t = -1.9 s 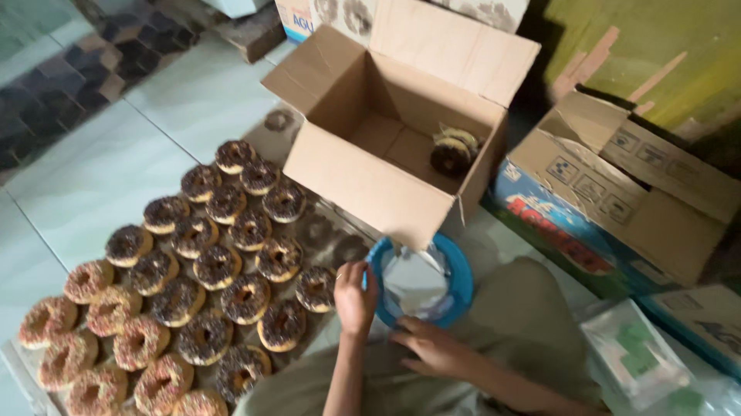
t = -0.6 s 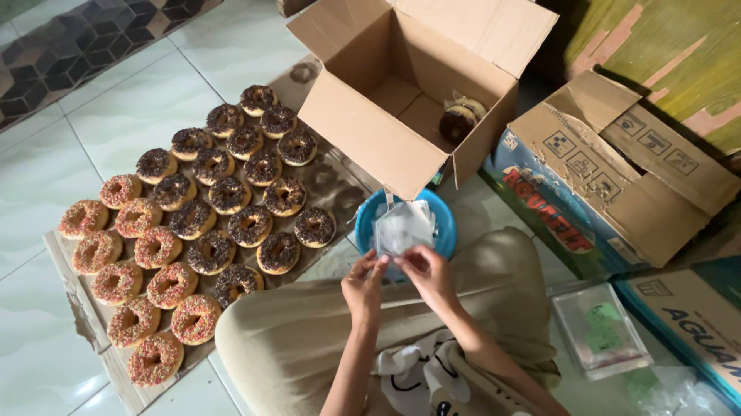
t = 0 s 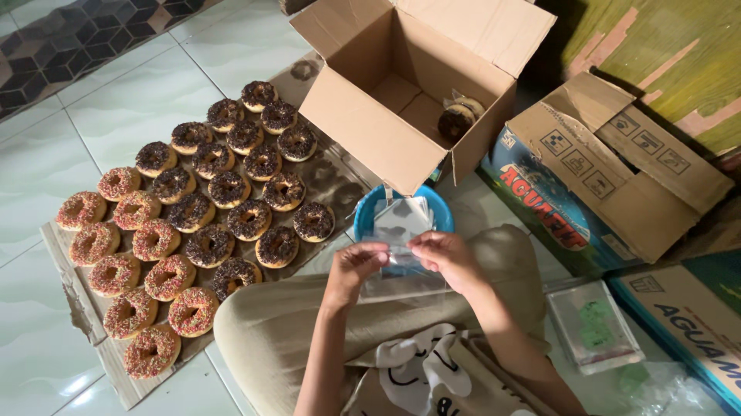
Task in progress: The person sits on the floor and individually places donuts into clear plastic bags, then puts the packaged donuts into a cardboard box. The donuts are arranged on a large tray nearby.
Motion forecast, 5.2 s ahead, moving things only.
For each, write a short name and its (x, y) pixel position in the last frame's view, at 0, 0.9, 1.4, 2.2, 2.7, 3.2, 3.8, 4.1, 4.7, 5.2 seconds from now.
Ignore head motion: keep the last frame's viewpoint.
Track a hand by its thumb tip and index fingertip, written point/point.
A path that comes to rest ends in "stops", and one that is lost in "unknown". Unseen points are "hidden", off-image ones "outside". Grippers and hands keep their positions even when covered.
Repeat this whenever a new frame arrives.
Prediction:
chocolate sprinkle donut: (314, 222) (314, 222) (314, 222) (314, 222) (314, 222) (317, 238) (360, 218) (367, 219) (386, 217) (352, 215)
clear plastic bag: (401, 263) (394, 292) (397, 241) (271, 192) (257, 196) (251, 193) (324, 200) (348, 199) (391, 223) (362, 216)
left hand: (386, 258)/(387, 245) (396, 251)/(410, 260) (347, 244)/(372, 237) (252, 180)/(262, 178) (226, 192)/(243, 190) (197, 207)/(235, 201) (275, 211)/(287, 181) (332, 215)/(340, 195) (367, 222)/(387, 209) (356, 223)/(359, 212)
right hand: (416, 249)/(410, 248) (418, 266)/(407, 308) (389, 263)/(378, 227) (350, 245)/(348, 246) (305, 245)/(321, 200) (310, 248)/(338, 216) (359, 241)/(395, 185) (367, 249)/(404, 195) (391, 245)/(428, 203) (416, 232)/(407, 231)

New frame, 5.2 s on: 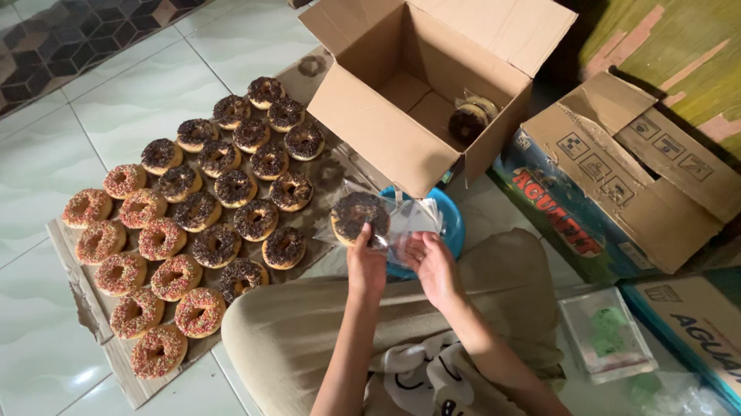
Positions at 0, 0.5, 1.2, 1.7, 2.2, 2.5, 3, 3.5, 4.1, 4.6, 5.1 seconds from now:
chocolate sprinkle donut: (360, 218) (381, 223) (374, 223) (357, 235) (351, 237) (381, 241) (423, 266) (414, 252) (407, 243) (452, 277) (457, 255)
clear plastic bag: (370, 221) (381, 229) (371, 229) (360, 239) (362, 248) (382, 245) (422, 258) (415, 242) (404, 235) (444, 270) (448, 251)
left hand: (365, 228)/(368, 216) (338, 225)/(381, 210) (334, 222)/(373, 209) (320, 224)/(359, 215) (316, 236)/(354, 223) (356, 237)/(379, 236) (393, 239)/(398, 238) (377, 227)/(377, 233) (364, 241)/(359, 247) (419, 282)/(370, 213) (382, 248)/(380, 225)
right hand: (427, 237)/(417, 236) (382, 275)/(386, 268) (378, 282)/(380, 266) (397, 359)/(407, 360) (395, 266)/(397, 257) (401, 255)/(405, 252) (448, 237)/(439, 237) (453, 243)/(445, 234) (444, 229)/(434, 220) (458, 263)/(464, 258) (484, 219)/(480, 222)

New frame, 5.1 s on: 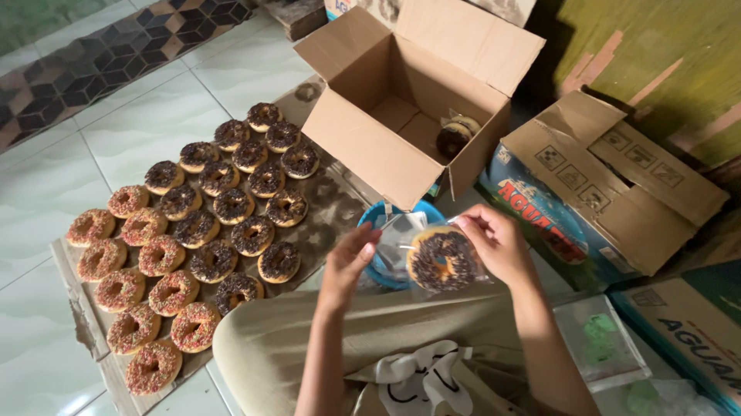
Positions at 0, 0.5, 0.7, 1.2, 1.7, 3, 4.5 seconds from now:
chocolate sprinkle donut: (441, 260) (431, 244) (412, 252) (388, 219) (424, 115) (440, 152) (440, 152)
clear plastic bag: (432, 255) (419, 242) (410, 248) (385, 218) (423, 114) (439, 150) (439, 150)
left hand: (368, 248)/(367, 229) (342, 233)/(362, 229) (402, 244)/(405, 231) (378, 216)/(384, 213) (334, 204)/(341, 211) (350, 253)/(344, 245) (406, 268)/(399, 267)
right hand: (462, 222)/(459, 225) (456, 212)/(454, 210) (439, 219)/(433, 217) (397, 233)/(393, 228) (430, 117)/(434, 109) (371, 298)/(369, 289) (423, 258)/(424, 258)

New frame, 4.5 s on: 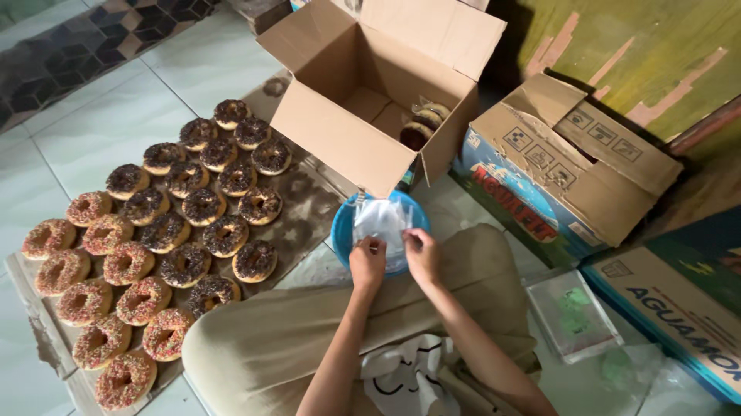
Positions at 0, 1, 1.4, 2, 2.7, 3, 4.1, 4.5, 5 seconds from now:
clear plastic bag: (381, 226) (379, 226) (362, 217) (371, 222) (375, 275) (371, 256) (387, 240) (359, 249) (193, 186)
left hand: (386, 243)/(379, 244) (354, 209)/(356, 210) (333, 201)/(341, 202) (354, 214)/(353, 213) (337, 229)/(346, 241) (369, 241)/(355, 234) (340, 234)/(363, 234) (326, 228)/(337, 214) (155, 177)/(175, 171)
right hand: (403, 233)/(403, 233) (403, 221)/(423, 198) (369, 251)/(366, 252) (434, 228)/(456, 198) (387, 238)/(379, 233) (385, 246)/(376, 242) (362, 255)/(355, 219) (325, 281)/(323, 242) (280, 240)/(280, 255)

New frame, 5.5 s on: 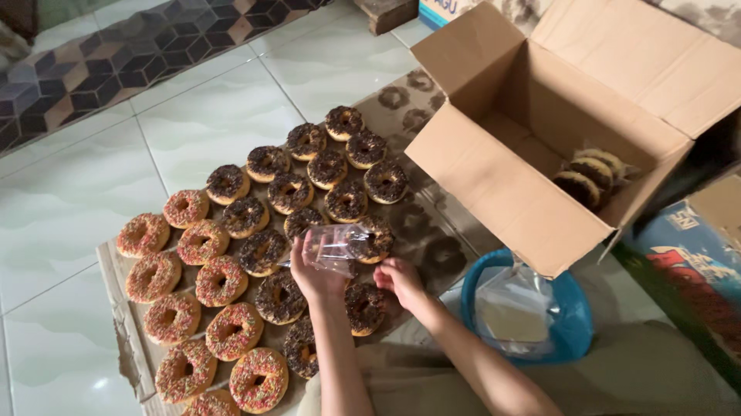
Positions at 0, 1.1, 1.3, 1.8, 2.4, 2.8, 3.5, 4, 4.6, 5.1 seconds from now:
chocolate sprinkle donut: (370, 240) (511, 327) (537, 338) (577, 347) (570, 348) (554, 353) (557, 351) (518, 326) (524, 332) (511, 330)
clear plastic bag: (330, 248) (430, 288) (467, 310) (503, 337) (505, 324) (519, 326) (552, 358) (522, 331) (525, 343) (523, 348)
left hand: (296, 240)/(312, 228) (404, 282)/(403, 247) (453, 328)/(434, 263) (499, 358)/(450, 301) (526, 351)/(476, 307) (522, 354)/(535, 328) (536, 351)/(540, 325) (523, 349)/(505, 317) (468, 321)/(521, 297) (472, 315)/(499, 299)
right hand: (382, 264)/(380, 262) (534, 359)/(522, 306) (559, 379)/(553, 319) (580, 384)/(591, 334) (566, 385)/(588, 336) (555, 384)/(580, 339) (576, 386)/(605, 368) (602, 356)/(566, 347) (561, 415)/(551, 398) outside

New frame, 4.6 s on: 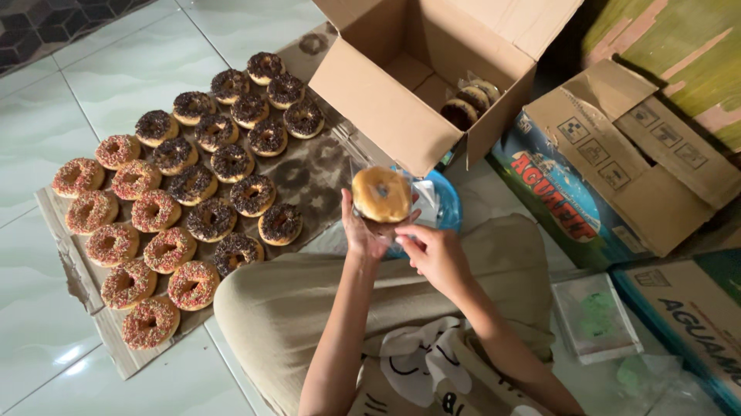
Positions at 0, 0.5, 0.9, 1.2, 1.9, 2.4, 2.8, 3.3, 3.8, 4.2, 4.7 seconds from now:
chocolate sprinkle donut: (381, 194) (381, 201) (348, 197) (371, 201) (424, 233) (423, 222) (423, 219) (448, 222) (403, 211) (426, 126) (451, 113)
clear plastic bag: (381, 201) (381, 207) (353, 204) (374, 205) (425, 221) (422, 212) (422, 211) (437, 219) (406, 209) (425, 122) (450, 111)
left hand: (341, 191)/(386, 174) (350, 193)/(379, 185) (313, 197)/(350, 177) (334, 200)/(369, 184) (394, 204)/(402, 203) (389, 187)/(388, 190) (397, 197)/(392, 200) (377, 201)/(374, 186) (357, 187)/(378, 180) (327, 160)/(340, 150) (347, 167)/(359, 176)
right hand: (399, 241)/(396, 234) (377, 262)/(383, 257) (393, 259)/(394, 250) (397, 225)/(399, 215) (452, 207)/(445, 206) (463, 209)/(458, 201) (464, 206)/(454, 193) (467, 180)/(464, 184) (486, 176)/(482, 168) (427, 135)/(438, 127) (451, 105)/(451, 105)

